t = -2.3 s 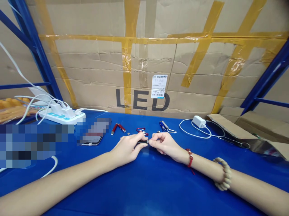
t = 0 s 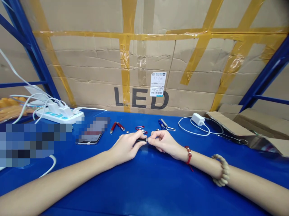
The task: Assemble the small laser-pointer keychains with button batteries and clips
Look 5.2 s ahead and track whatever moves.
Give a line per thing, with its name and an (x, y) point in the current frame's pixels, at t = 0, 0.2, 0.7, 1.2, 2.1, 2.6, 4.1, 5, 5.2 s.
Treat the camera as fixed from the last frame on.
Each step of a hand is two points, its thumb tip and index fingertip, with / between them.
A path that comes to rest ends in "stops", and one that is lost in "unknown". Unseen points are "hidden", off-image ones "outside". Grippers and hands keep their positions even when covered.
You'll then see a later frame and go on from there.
left hand: (144, 141)/(145, 141) (144, 142)/(144, 143) (144, 141)/(144, 142) (144, 140)/(144, 141) (145, 139)/(144, 140) (144, 138)/(149, 132) (143, 142)/(143, 145) (145, 141)/(152, 135) (144, 141)/(152, 136)
right hand: (146, 139)/(152, 143) (146, 140)/(152, 144) (145, 142)/(152, 144) (146, 139)/(150, 141) (147, 137)/(148, 138) (148, 135)/(149, 135) (146, 142)/(152, 145) (146, 139)/(153, 142) (146, 138)/(152, 142)

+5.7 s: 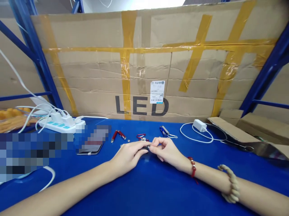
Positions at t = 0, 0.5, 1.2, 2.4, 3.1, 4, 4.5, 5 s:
left hand: (146, 148)/(154, 144) (146, 148)/(154, 144) (146, 149)/(153, 144) (146, 149)/(153, 148) (146, 148)/(151, 148) (144, 143)/(149, 142) (146, 149)/(151, 151) (147, 150)/(149, 152)
right hand: (148, 146)/(154, 149) (148, 146)/(154, 149) (148, 146)/(154, 149) (148, 148)/(156, 152) (148, 145)/(156, 152) (150, 144)/(148, 143) (150, 151)/(152, 151) (148, 151)/(154, 153)

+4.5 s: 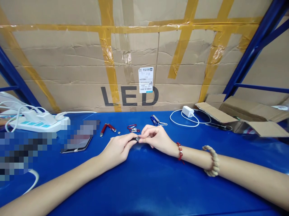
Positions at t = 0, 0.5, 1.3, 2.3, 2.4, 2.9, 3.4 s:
left hand: (135, 140)/(140, 141) (135, 141)/(138, 142) (136, 140)/(137, 141) (134, 137)/(139, 135) (134, 138)/(139, 137) (135, 142)/(139, 142) (136, 141)/(140, 138)
right hand: (137, 141)/(141, 141) (136, 142)/(143, 143) (136, 138)/(144, 142) (137, 136)/(138, 134) (137, 138)/(140, 138) (136, 142)/(142, 143) (137, 140)/(143, 143)

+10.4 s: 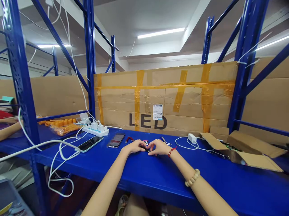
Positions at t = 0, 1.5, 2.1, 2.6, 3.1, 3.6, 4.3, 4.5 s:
black laser-pointer keychain: (147, 149) (144, 143) stops
left hand: (146, 149)/(146, 147) (147, 140)/(147, 139) (147, 142)/(148, 140) (144, 141)/(144, 140) stops
right hand: (148, 154)/(146, 149) (149, 150)/(149, 148) (147, 142)/(146, 143) (150, 149)/(153, 145) (153, 148)/(153, 146) unknown

